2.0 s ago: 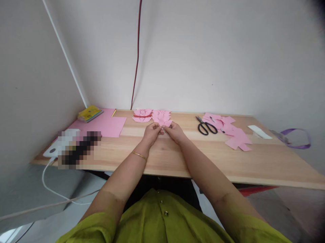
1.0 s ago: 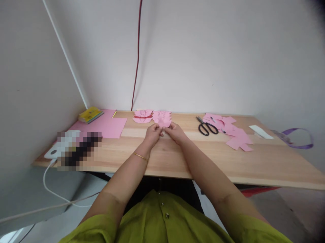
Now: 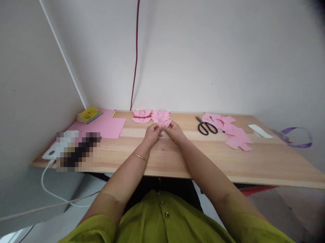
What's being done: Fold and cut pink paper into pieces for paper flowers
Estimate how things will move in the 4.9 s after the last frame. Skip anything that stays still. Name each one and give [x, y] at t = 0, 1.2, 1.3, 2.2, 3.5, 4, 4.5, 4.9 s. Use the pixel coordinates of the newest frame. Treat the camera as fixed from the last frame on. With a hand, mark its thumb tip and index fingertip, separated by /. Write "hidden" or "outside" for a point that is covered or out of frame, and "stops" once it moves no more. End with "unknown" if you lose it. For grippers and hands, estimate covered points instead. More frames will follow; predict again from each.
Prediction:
right hand: [163, 126]/[163, 125] [163, 126]/[163, 126] [163, 126]/[162, 126] [162, 127]/[162, 128] [165, 125]/[166, 126] [165, 125]/[164, 122] [164, 124]/[165, 125] [167, 122]/[169, 117]

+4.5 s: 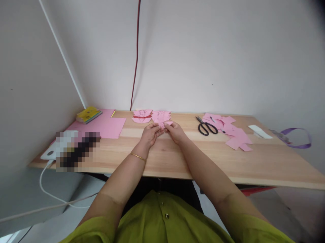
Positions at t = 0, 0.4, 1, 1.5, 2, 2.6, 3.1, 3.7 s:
left hand: [162, 127]/[158, 125] [162, 126]/[158, 128] [164, 128]/[160, 128] [163, 127]/[159, 129] [163, 129]/[163, 131] [161, 128]/[161, 130] [162, 129]/[162, 130] [162, 126]/[159, 128]
right hand: [165, 124]/[165, 125] [167, 122]/[169, 117] [165, 126]/[164, 126] [165, 125]/[163, 127] [165, 129]/[166, 130] [166, 128]/[164, 126] [165, 128]/[165, 129] [167, 124]/[166, 122]

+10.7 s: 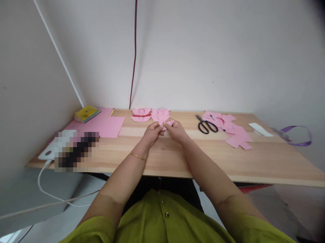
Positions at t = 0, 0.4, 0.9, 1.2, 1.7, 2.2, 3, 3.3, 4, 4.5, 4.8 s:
left hand: [165, 126]/[162, 129] [164, 125]/[160, 129] [163, 125]/[163, 125] [161, 124]/[158, 121] [164, 126]/[161, 128] [162, 126]/[157, 129] [166, 129]/[164, 129] [165, 128]/[163, 129] [166, 128]/[163, 128] [164, 128]/[162, 129] [164, 127]/[161, 129]
right hand: [163, 123]/[165, 127] [163, 124]/[165, 127] [164, 125]/[166, 126] [174, 114]/[168, 117] [164, 124]/[165, 125] [166, 129]/[163, 126] [167, 126]/[167, 126] [167, 125]/[168, 125] [166, 127]/[169, 123] [168, 122]/[168, 121] [168, 120]/[167, 120]

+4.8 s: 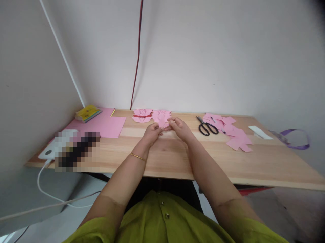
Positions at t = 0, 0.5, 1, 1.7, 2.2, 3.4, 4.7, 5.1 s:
right hand: [169, 121]/[168, 121] [167, 125]/[167, 123] [166, 126]/[167, 123] [165, 126]/[167, 122] [165, 129]/[165, 124] [165, 128]/[166, 126] [166, 128]/[167, 128] [167, 128]/[167, 123]

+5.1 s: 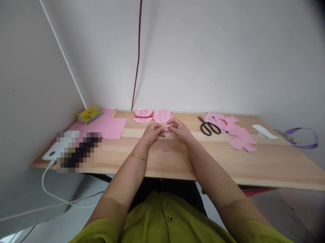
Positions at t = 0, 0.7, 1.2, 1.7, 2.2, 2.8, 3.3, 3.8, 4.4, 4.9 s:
right hand: [168, 128]/[168, 124] [167, 128]/[167, 123] [166, 128]/[167, 125] [167, 127]/[168, 129] [167, 127]/[168, 128] [176, 118]/[176, 120] [169, 124]/[168, 128] [169, 122]/[169, 128] [168, 124]/[172, 129] [168, 126]/[172, 130]

